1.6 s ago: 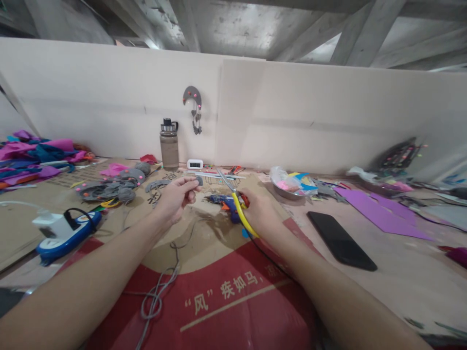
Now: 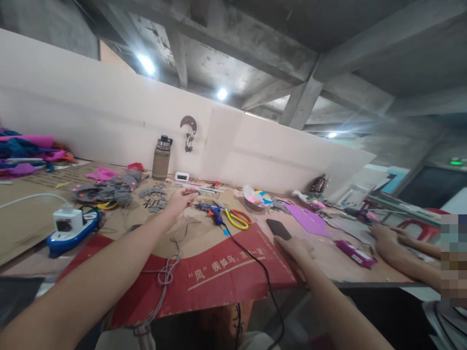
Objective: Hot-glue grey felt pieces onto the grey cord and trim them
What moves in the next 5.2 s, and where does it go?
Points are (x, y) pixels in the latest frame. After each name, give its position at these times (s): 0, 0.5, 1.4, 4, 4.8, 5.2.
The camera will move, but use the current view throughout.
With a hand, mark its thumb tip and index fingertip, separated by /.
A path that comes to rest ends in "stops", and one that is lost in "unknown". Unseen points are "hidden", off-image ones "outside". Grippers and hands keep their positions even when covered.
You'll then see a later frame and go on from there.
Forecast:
small grey felt piece: (197, 193) (196, 195) (197, 197) (200, 196) (204, 203) (207, 205)
left hand: (200, 194)/(195, 191) (199, 195)/(195, 192) (200, 199)/(196, 196) (202, 197)/(200, 194) (199, 191)/(202, 199) (208, 205)/(206, 206)

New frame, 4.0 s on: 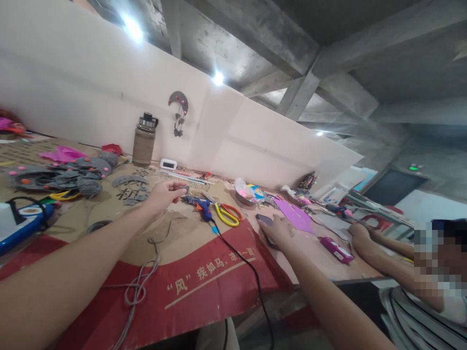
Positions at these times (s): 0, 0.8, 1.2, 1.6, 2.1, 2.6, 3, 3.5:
small grey felt piece: (187, 189) (190, 197) (194, 200) (183, 187) (170, 173) (144, 153) (146, 156) (158, 169)
blue hot glue gun: (202, 206) (202, 206) (202, 206) (202, 206) (202, 205) (203, 204) (203, 200) (208, 190)
left hand: (188, 191)/(186, 186) (185, 183)/(188, 192) (195, 200)/(193, 200) (183, 188)/(179, 188) (166, 172)/(165, 173) (140, 155)/(138, 155) (144, 157)/(140, 158) (155, 170)/(153, 171)
right hand: (258, 218)/(264, 213) (194, 194)/(196, 198) (197, 198)/(197, 203) (214, 185)/(210, 189) (201, 210)/(206, 212) (203, 212)/(207, 214) (205, 207)/(208, 210) (206, 200)/(207, 197)

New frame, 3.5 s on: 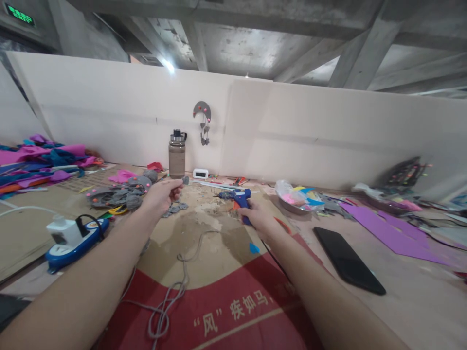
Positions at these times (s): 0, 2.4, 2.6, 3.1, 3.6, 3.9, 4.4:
blue hot glue gun: (240, 197) (226, 211) stops
left hand: (182, 181)/(181, 182) (161, 205)/(158, 207) (163, 205)/(159, 208) (165, 204)/(162, 208) (162, 204)/(161, 206) (164, 205)/(165, 205) (165, 206)/(166, 206)
right hand: (238, 209)/(239, 206) (180, 207)/(178, 210) (181, 204)/(179, 207) (180, 211)/(177, 211) (176, 214)/(176, 214) stops

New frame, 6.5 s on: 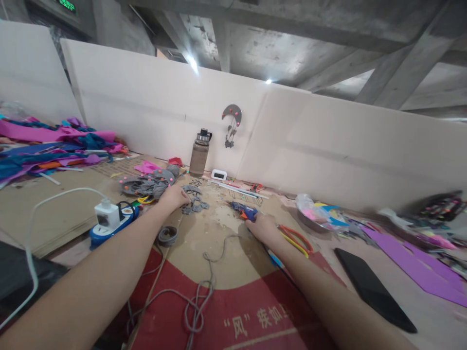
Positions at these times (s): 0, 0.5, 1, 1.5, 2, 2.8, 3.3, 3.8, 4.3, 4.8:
blue hot glue gun: (247, 212) (248, 210) (248, 193) (218, 186) (215, 195) (216, 196) stops
right hand: (248, 220)/(253, 222) (252, 216)/(253, 219) (247, 210)/(248, 203) (217, 200)/(216, 191) (213, 203)/(211, 200) (213, 203)/(212, 202) stops

